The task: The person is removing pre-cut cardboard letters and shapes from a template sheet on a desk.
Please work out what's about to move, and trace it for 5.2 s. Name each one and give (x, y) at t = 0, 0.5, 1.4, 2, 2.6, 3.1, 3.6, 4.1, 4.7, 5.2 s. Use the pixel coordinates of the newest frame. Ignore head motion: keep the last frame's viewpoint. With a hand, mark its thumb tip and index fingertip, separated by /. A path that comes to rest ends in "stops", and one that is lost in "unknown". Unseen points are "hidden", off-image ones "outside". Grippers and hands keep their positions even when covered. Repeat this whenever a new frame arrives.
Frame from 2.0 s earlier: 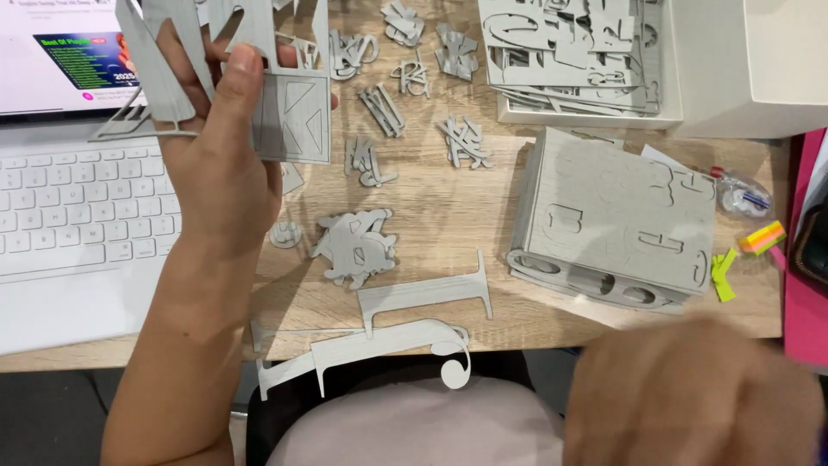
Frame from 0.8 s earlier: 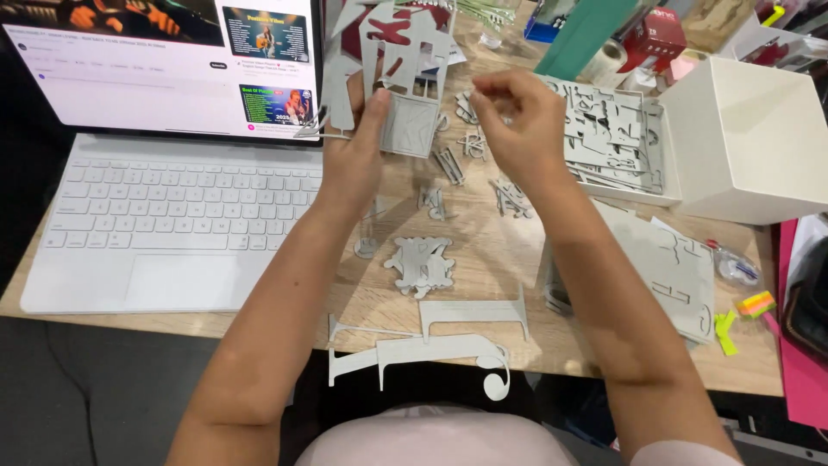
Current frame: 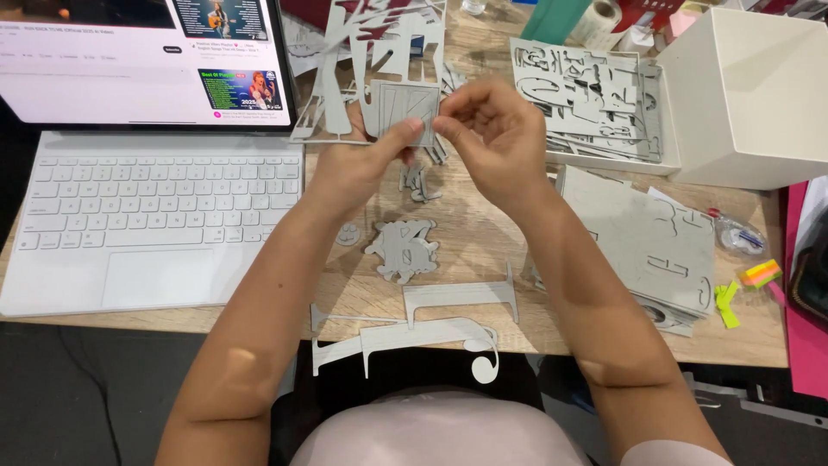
grey cardboard template sheet with K cutouts: (375, 67) (376, 72) (383, 85) (397, 78) (393, 75) (403, 69) (405, 69) (417, 93) stops
small square cardboard K stencil: (408, 113) (405, 116) (414, 131) (430, 121) (430, 111) (435, 106) (431, 111) (457, 122) (449, 124) (458, 123)
left hand: (417, 128)/(402, 125) (414, 126)/(405, 134) (436, 149)/(375, 120) (428, 142)/(430, 137) (421, 134)/(407, 127) (420, 132)/(394, 105) (418, 130)/(412, 132) (440, 145)/(417, 117) (437, 142)/(427, 126) (428, 127)/(415, 111)
right hand: (431, 121)/(448, 96) (425, 122)/(424, 119) (433, 126)/(433, 107) (580, 59)/(563, 69) (432, 134)/(430, 117) (437, 130)/(442, 128) (481, 132)/(488, 143) (486, 94)/(483, 87) (439, 129)/(457, 133) (587, 74)/(597, 66)

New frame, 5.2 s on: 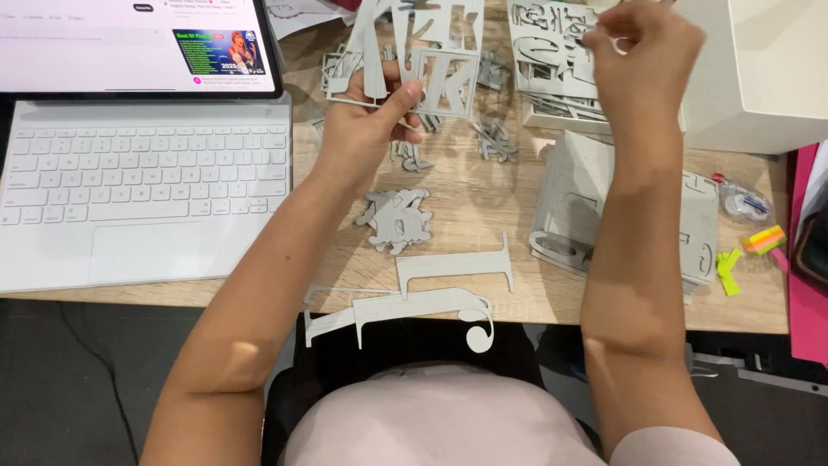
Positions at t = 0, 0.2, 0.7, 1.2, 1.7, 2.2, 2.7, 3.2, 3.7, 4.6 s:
grey cardboard template sheet with K cutouts: (408, 49) (408, 47) (379, 53) (386, 56) (368, 41) (361, 43) (345, 48) (328, 39) (332, 27) (587, 53)
small square cardboard K stencil: (448, 84) (450, 77) (416, 73) (419, 74) (417, 84) (441, 69) (407, 111) (411, 98) (495, 57) (824, 62)
left hand: (416, 89)/(403, 73) (418, 93)/(408, 71) (413, 91)/(399, 71) (419, 90)/(419, 63) (392, 65)/(406, 118) (371, 56)/(393, 82) (395, 71)/(366, 82) (357, 47)/(378, 46) (355, 39)/(364, 25) (574, 36)/(550, 24)
right hand: (586, 29)/(596, 20) (527, 35)/(524, 30) (409, 104)/(420, 65) (445, 78)/(428, 80) (426, 92)/(418, 66) (438, 78)/(434, 54) (405, 91)/(401, 81) (428, 90)/(416, 87) (483, 37)/(495, 40) (824, 45)/outside

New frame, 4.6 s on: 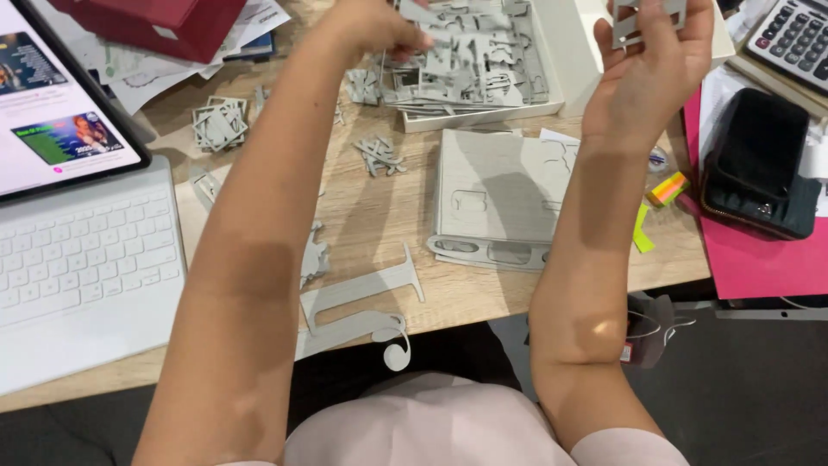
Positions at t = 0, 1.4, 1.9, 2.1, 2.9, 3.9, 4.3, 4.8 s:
small square cardboard K stencil: (647, 18) (227, 121) (226, 130) stops
grey cardboard template sheet with oval cutouts: (511, 188) (511, 188) (511, 188) (511, 188) (533, 203) (444, 142) (286, 114) (262, 101)
left hand: (431, 40)/(402, 34) (193, 121)/(222, 112) (221, 166)/(239, 106) (228, 168)/(228, 120) (473, 257)/(500, 147) (392, 156)/(392, 120) (300, 138)/(296, 127) (298, 143)/(299, 138)
right hand: (647, 1)/outside (396, 105)/(373, 88) (456, 61)/(450, 59) unknown

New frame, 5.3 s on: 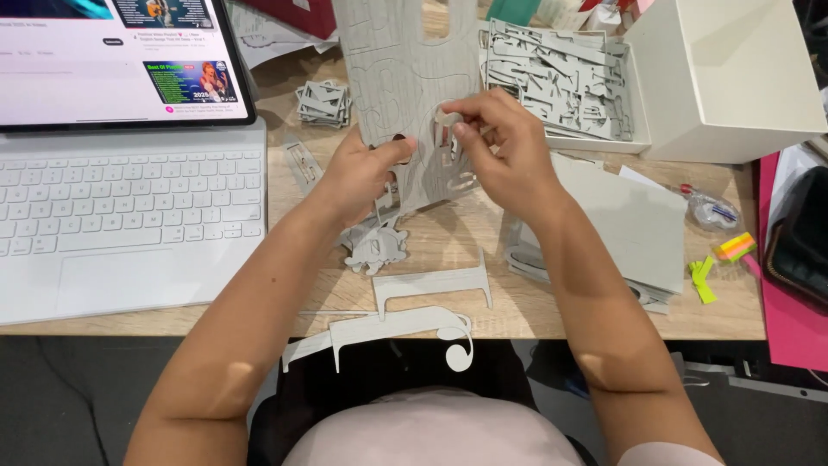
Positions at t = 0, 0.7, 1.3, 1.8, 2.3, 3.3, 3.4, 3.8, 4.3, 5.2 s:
grey cardboard template sheet with oval cutouts: (411, 88) (398, 80) (226, 60) (240, 70) (259, 66) (339, 47) (308, 40) (284, 50) (308, 59) (325, 36)
oval cardboard letter cutout: (446, 140) (450, 127) (445, 95) (315, 160) (304, 170) hidden hidden hidden hidden hidden
left hand: (410, 146)/(408, 114) (430, 157)/(415, 121) (215, 21)/(213, 13) (205, 28)/(184, 39) (270, 43)/(260, 35) (364, 91)/(354, 83) (350, 82)/(341, 78) (321, 67)/(286, 38) (345, 87)/(212, 19) (354, 78)/(355, 99)
right hand: (458, 125)/(443, 104) (467, 122)/(475, 79) (450, 135)/(465, 122) (355, 182)/(338, 172) (393, 123)/(376, 118) (387, 119)/(395, 116) (398, 110)/(395, 103) (404, 111)/(417, 60) (426, 88)/(415, 65) (398, 113)/(408, 65)

